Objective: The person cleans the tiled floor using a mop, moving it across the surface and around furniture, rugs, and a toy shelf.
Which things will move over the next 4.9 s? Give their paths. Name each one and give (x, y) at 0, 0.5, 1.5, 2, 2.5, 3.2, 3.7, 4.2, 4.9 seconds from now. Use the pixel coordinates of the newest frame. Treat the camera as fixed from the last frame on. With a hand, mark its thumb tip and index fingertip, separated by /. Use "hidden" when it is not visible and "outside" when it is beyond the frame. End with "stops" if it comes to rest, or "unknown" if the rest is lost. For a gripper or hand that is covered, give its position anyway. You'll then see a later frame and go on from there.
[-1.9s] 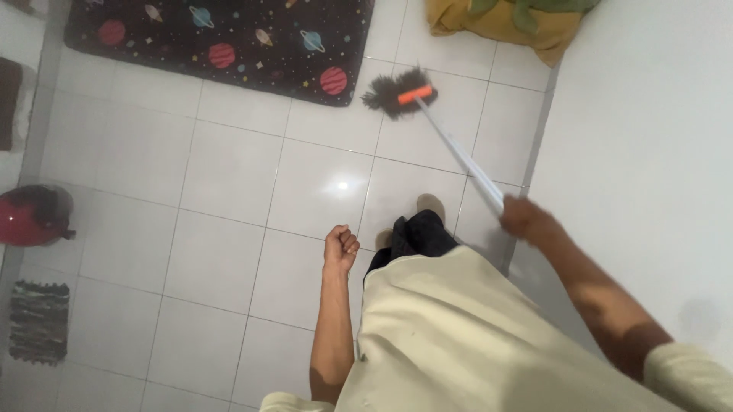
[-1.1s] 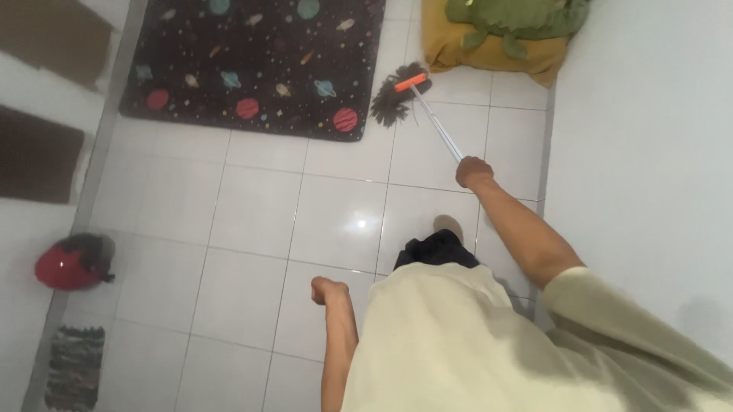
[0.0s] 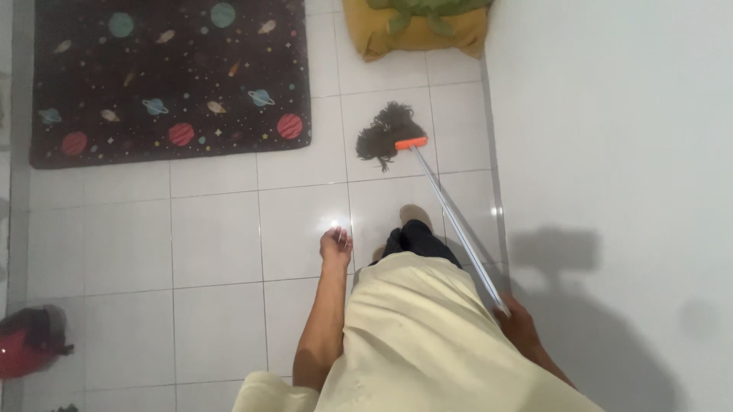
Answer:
string mop with orange clamp and silver handle: (439, 192) (421, 128) (506, 214) (551, 269) (553, 263) (535, 141) (537, 171) (547, 268) (542, 253)
left hand: (332, 227)/(334, 226) (319, 244)/(322, 242) (430, 270)/(435, 269) (485, 282)/(487, 282) (476, 275)/(479, 276) (435, 225)/(438, 224) (446, 251)/(449, 251) (488, 281)/(493, 281) (463, 287)/(467, 287)
right hand: (490, 303)/(495, 286) (429, 181)/(430, 176) (545, 301)/(543, 287) (597, 398)/(592, 382) (588, 386)/(590, 367) (553, 215)/(559, 205) (556, 244)/(559, 231) (607, 397)/(610, 368) (595, 358)/(599, 332)

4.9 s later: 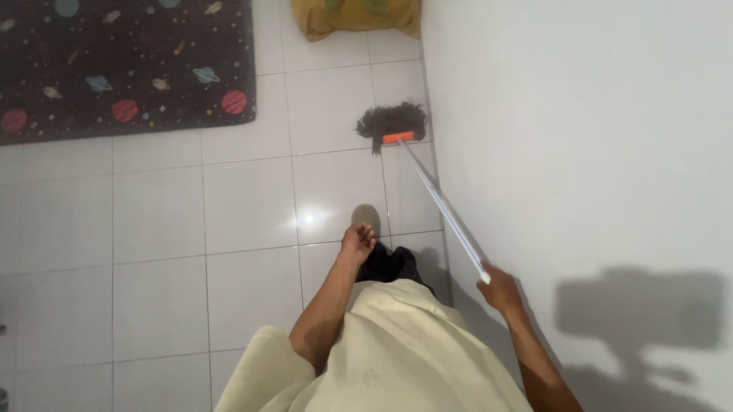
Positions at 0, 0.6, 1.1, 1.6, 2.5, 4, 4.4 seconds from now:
string mop with orange clamp and silver handle: (431, 187) (391, 89) (383, 60) (393, 148) (398, 188) (322, 152) (327, 176)
left hand: (360, 223)/(364, 224) (318, 210)/(321, 210) (299, 195)/(302, 193) (337, 216)/(341, 215) (352, 208)/(355, 208) (250, 175)/(255, 175) (278, 166)/(281, 167)
right hand: (477, 280)/(483, 257) (428, 146)/(431, 136) (420, 109)/(423, 98) (428, 222)/(431, 199) (476, 312)/(485, 287) (363, 242)/(373, 231) (376, 302)/(382, 296)

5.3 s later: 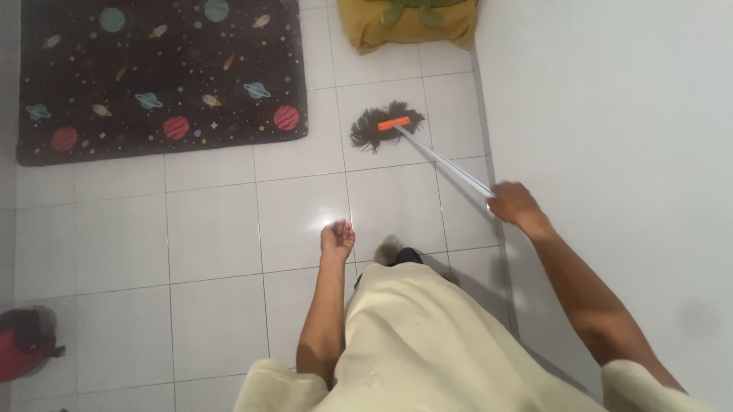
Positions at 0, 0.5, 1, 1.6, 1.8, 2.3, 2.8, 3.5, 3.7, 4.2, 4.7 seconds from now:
string mop with orange clamp and silver handle: (432, 154) (399, 116) (435, 167) (490, 278) (493, 295) (487, 282) (471, 188) (490, 175) (516, 213) (549, 292) (554, 289)
left hand: (335, 221)/(339, 220) (335, 252)/(338, 250) (370, 233)/(374, 233) (426, 322)/(430, 323) (434, 323)/(438, 324) (424, 309)/(428, 310) (405, 260)/(409, 261) (389, 271)/(393, 271) (420, 288)/(424, 289) (468, 301)/(473, 303) (481, 302)/(485, 305)
right hand: (493, 200)/(496, 202) (432, 169)/(433, 169) (486, 220)/(485, 214) (538, 381)/(545, 369) (532, 408)/(542, 386) (517, 382)/(525, 363) (494, 267)/(504, 252) (524, 235)/(533, 222) (559, 281)/(566, 264) (584, 399)/(590, 376) (585, 391)/(589, 371)

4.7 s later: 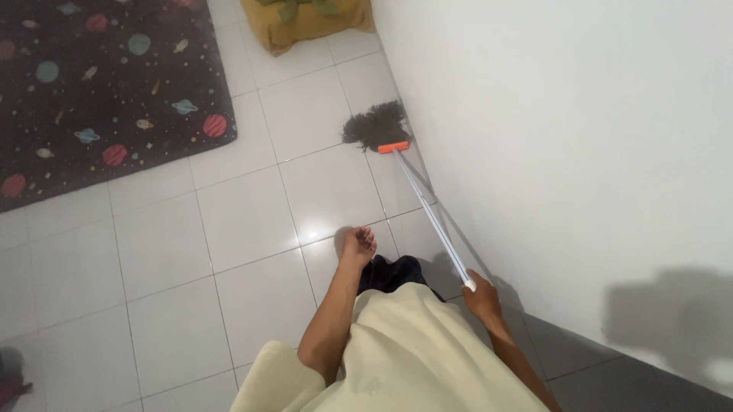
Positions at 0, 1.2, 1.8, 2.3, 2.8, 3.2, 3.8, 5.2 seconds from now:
string mop with orange clamp and silver handle: (423, 199) (350, 75) (369, 109) (417, 194) (448, 270) (454, 299) (456, 305) (416, 275)
left hand: (360, 227)/(363, 227) (295, 187)/(302, 189) (304, 195)/(313, 193) (355, 262)/(362, 259) (392, 276)/(400, 275) (406, 275)/(412, 274) (374, 276)/(379, 274) (294, 389)/(301, 383)
right hand: (463, 286)/(469, 268) (385, 125)/(391, 115) (412, 161)/(418, 151) (472, 268)/(477, 253) (501, 392)/(507, 370) outside outside (467, 349)/(494, 343)

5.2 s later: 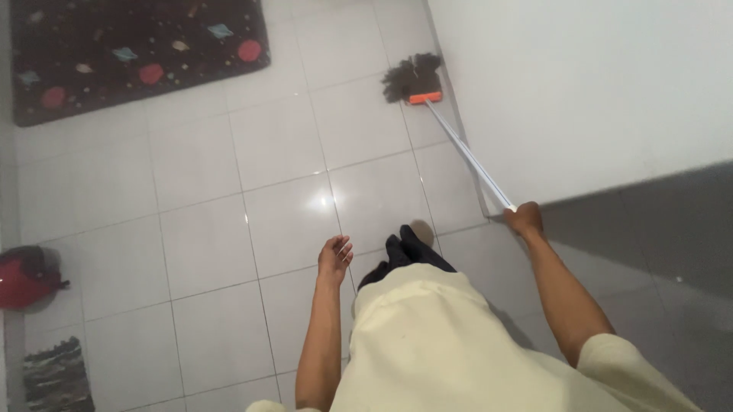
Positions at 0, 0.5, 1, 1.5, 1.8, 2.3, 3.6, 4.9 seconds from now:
string mop with orange clamp and silver handle: (457, 141) (472, 219) (495, 204) (483, 168) (453, 129) (424, 76) (422, 227) (359, 85)
left hand: (335, 237)/(341, 236) (369, 243)/(374, 243) (388, 219)/(393, 219) (410, 206)/(405, 208) (400, 231)/(390, 233) (385, 289)/(378, 302) (357, 269)/(346, 288) (365, 279)/(368, 298)
right hand: (502, 206)/(528, 205) (546, 325)/(551, 335) (601, 306)/(607, 300) (568, 245)/(571, 241) (503, 188)/(510, 191) (453, 107)/(459, 111) (482, 310)/(490, 291) (382, 103)/(388, 106)

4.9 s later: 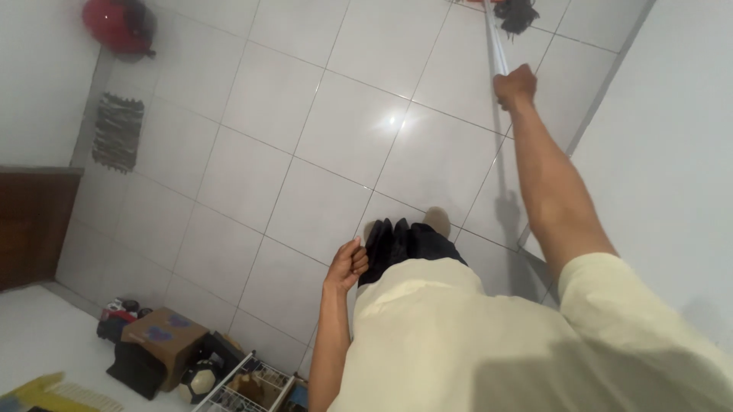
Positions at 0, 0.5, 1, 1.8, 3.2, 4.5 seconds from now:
string mop with orange clamp and silver handle: (496, 42) (455, 91) (405, 150) (369, 179) (353, 160) (394, 80)
left hand: (359, 235)/(350, 252) (334, 210)/(325, 228) (314, 185)/(322, 177) (320, 167)/(324, 150) (302, 195)/(310, 185) (328, 189)/(334, 183)
right hand: (504, 79)/(508, 86) (444, 165)/(459, 156) (401, 233)/(417, 219) (371, 254)/(383, 240) (363, 230)/(374, 228) (398, 148)/(409, 138)

